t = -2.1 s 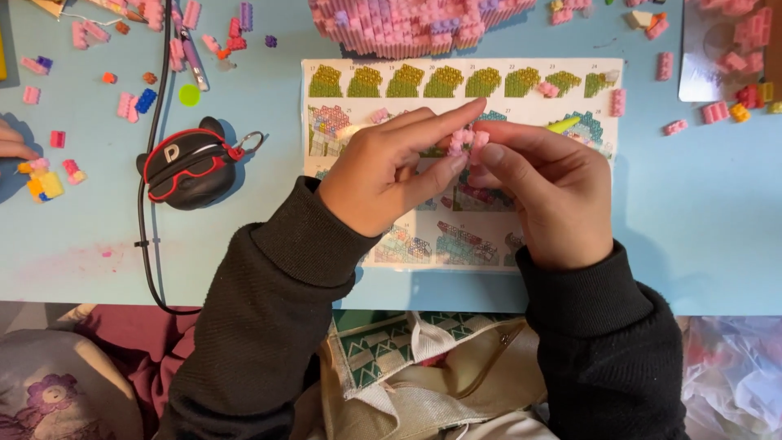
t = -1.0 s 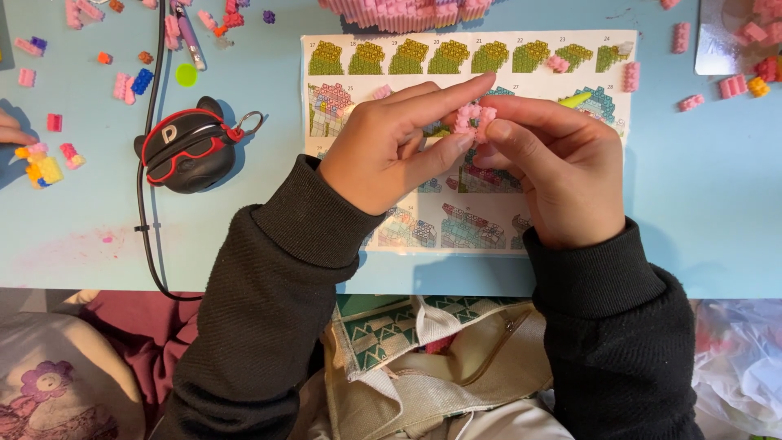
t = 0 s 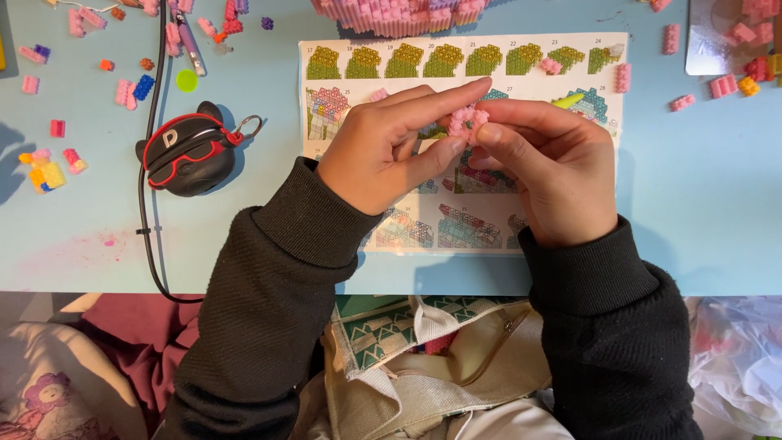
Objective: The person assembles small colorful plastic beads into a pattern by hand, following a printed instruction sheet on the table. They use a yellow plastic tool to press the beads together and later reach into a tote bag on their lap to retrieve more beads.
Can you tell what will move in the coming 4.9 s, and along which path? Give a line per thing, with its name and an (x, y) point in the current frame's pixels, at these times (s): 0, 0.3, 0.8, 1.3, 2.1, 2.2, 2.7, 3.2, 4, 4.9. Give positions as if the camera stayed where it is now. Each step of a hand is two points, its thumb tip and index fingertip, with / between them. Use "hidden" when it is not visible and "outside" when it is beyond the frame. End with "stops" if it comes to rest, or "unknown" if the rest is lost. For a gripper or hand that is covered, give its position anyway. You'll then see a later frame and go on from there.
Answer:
small pink block assembly: (467, 123) (470, 118) (468, 125) (469, 127) (463, 131) (462, 130) (464, 129) (463, 127) (466, 150) (471, 149)
small pink brick: hidden hidden (476, 122) (475, 123) (503, 122) (516, 118) (540, 159) (530, 178) hidden outside
small pink brick: (671, 38) (671, 38) (671, 38) (671, 38) (671, 38) (671, 38) (671, 38) (671, 38) (671, 38) (557, 87)
yellow-green plastic tool: (567, 101) (567, 101) (567, 101) (567, 101) (567, 101) (567, 101) (567, 101) (567, 101) (610, 224) (615, 153)
left hand: (460, 138)/(485, 83) (461, 138)/(479, 93) (467, 151)/(477, 100) (471, 157)/(477, 101) (465, 161)/(470, 103) (462, 159)/(468, 102) (464, 159)/(468, 103) (460, 151)/(476, 95) (468, 182)/(477, 121) (467, 172)/(486, 120)
right hand: (482, 131)/(480, 110) (492, 127)/(486, 103) (497, 123)/(489, 101) (495, 128)/(492, 104) (525, 126)/(505, 95) (540, 123)/(513, 90) (555, 99)/(499, 81) (651, 78)/(505, 66) (584, 115)/(492, 97) (661, 34)/(682, 39)

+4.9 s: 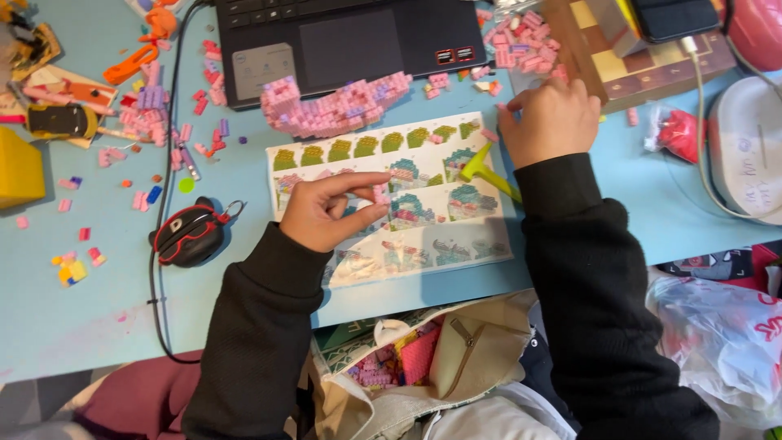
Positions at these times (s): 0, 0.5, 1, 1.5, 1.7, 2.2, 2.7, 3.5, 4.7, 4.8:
small pink block assembly: (381, 194) (365, 182) (372, 184) stops
small pink brick: (430, 150) (380, 177) (386, 180) (388, 181) (388, 182) (386, 181) (387, 181) (386, 182) hidden hidden
yellow-green plastic tool: (503, 186) (523, 197) stops
left hand: (381, 209)/(387, 175) (367, 194)/(367, 163) (369, 196)/(367, 162) (373, 200)/(368, 164) (373, 203)/(368, 168) (376, 204)/(367, 169) (377, 205)/(368, 171) (378, 205)/(369, 171) (367, 188)/(357, 163) (367, 187)/(358, 162)
right hand: (501, 108)/(516, 108) (376, 194)/(382, 171) (394, 190)/(391, 179) (401, 183)/(398, 191) (399, 182)/(391, 188) (399, 180)/(392, 190) (400, 182)/(395, 191) (400, 180)/(395, 191) (394, 186)/(399, 188) (393, 185)/(397, 187)

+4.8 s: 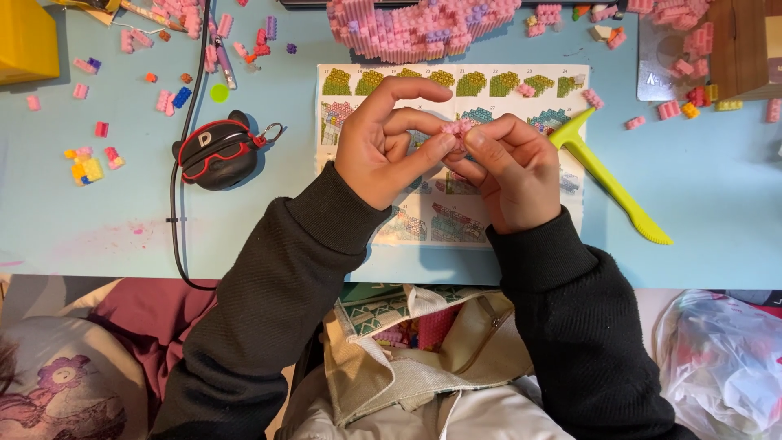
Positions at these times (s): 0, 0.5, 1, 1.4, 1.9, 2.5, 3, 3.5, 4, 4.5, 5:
small pink block assembly: (456, 131) (455, 125) (453, 115) (452, 130) (429, 174) (430, 174) (431, 173) (440, 175) stops
canvas tote bag: (430, 345) (430, 345) (430, 345) (430, 345) (430, 345) (430, 345) (430, 345) (455, 365) (457, 348) (523, 393) (517, 394)
left hand: (451, 136)/(447, 101) (454, 134)/(449, 95) (451, 121)/(448, 103) (448, 124)/(448, 121) (428, 168)/(426, 163) (418, 186)/(422, 164) (425, 189)/(421, 166) (418, 295)/(409, 258) (346, 394)/(353, 396) (373, 385)/(412, 350) (371, 406)/(407, 342)
right hand: (471, 139)/(475, 142) (469, 124)/(469, 130) (464, 126)/(460, 120) (452, 135)/(459, 125) (507, 165)/(490, 147) (426, 219)/(431, 170) (440, 209)/(447, 154) (513, 356)/(509, 339) (568, 344)/(608, 330) (657, 401)/(668, 409) outside/(483, 415)

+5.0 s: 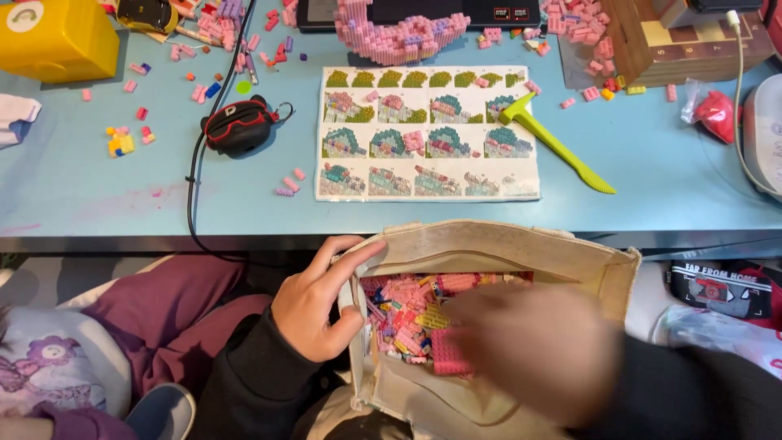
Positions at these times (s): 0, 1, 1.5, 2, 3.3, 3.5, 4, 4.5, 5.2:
canvas tote bag: (489, 328) (474, 294) (485, 323) (471, 327) (454, 341) stops
left hand: (349, 307)/(382, 244) (354, 286)/(398, 231) (343, 347)/(373, 252) (335, 371)/(362, 271) (318, 384)/(345, 288) (318, 384)/(345, 288) (321, 383)/(343, 288) (318, 384)/(343, 287) (325, 381)/(352, 288)
right hand: (459, 343)/(454, 328) (401, 272)/(397, 266) (446, 322)/(441, 321) (428, 319)/(429, 309) (429, 326)/(439, 332) (431, 324)/(445, 332) (428, 327)/(405, 310) (452, 332)/(455, 347) (434, 324)/(441, 331)

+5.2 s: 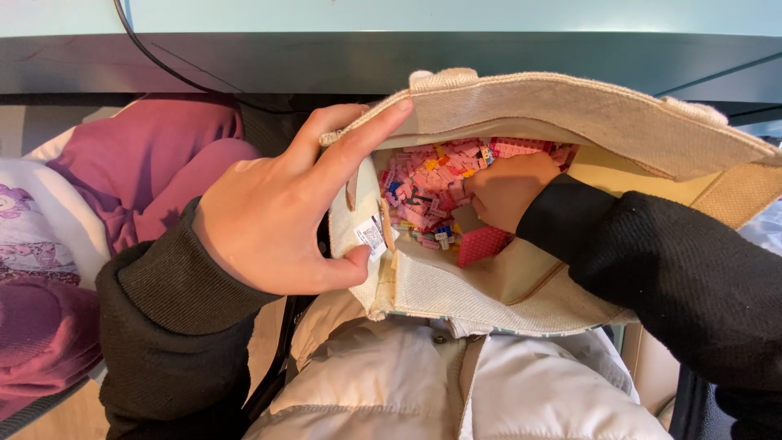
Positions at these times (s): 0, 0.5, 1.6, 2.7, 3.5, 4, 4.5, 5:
canvas tote bag: (528, 203) (534, 203) (533, 204) (533, 201) (539, 204) (535, 204) (536, 205) (544, 208)
left hand: (359, 250)/(399, 106) (363, 264)/(405, 110) (360, 264)/(404, 112) (361, 262)/(407, 109) (367, 258)/(403, 93) (368, 255)/(406, 93) (370, 252)/(407, 96) (376, 255)/(410, 95)
right hand: (481, 194)/(488, 203) (471, 199)/(448, 191) (466, 204)/(459, 188) (445, 202)/(496, 199) (462, 188)/(487, 191) (455, 190)/(475, 188) (510, 170)/(502, 156) (470, 206)/(440, 197)

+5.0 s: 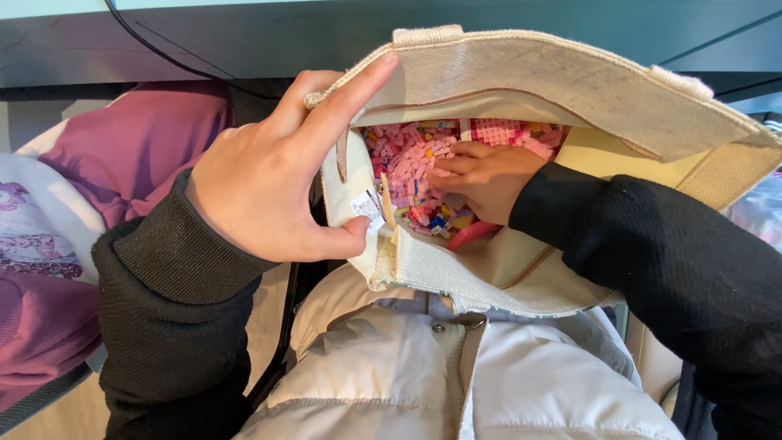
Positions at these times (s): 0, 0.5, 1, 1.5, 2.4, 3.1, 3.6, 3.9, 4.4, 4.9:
canvas tote bag: (523, 172) (517, 171) (515, 169) (515, 169) (515, 171) (515, 182) (515, 154) (517, 154) (515, 153) (505, 155)
left hand: (359, 228)/(385, 61) (354, 228)/(382, 64) (356, 227)/(381, 61) (355, 224)/(385, 62) (358, 223)/(384, 59) (349, 220)/(366, 147) (350, 222)/(378, 73) (353, 223)/(381, 74) (352, 223)/(380, 79) (356, 224)/(386, 88)
right hand: (461, 189)/(431, 182) (486, 177)/(487, 196) (437, 196)/(433, 134) (476, 179)/(462, 159) (435, 173)/(454, 151) (420, 183)/(394, 175) (440, 106)/(467, 133) (426, 205)/(402, 165) (410, 233)/(424, 237) (462, 149)/(456, 135)

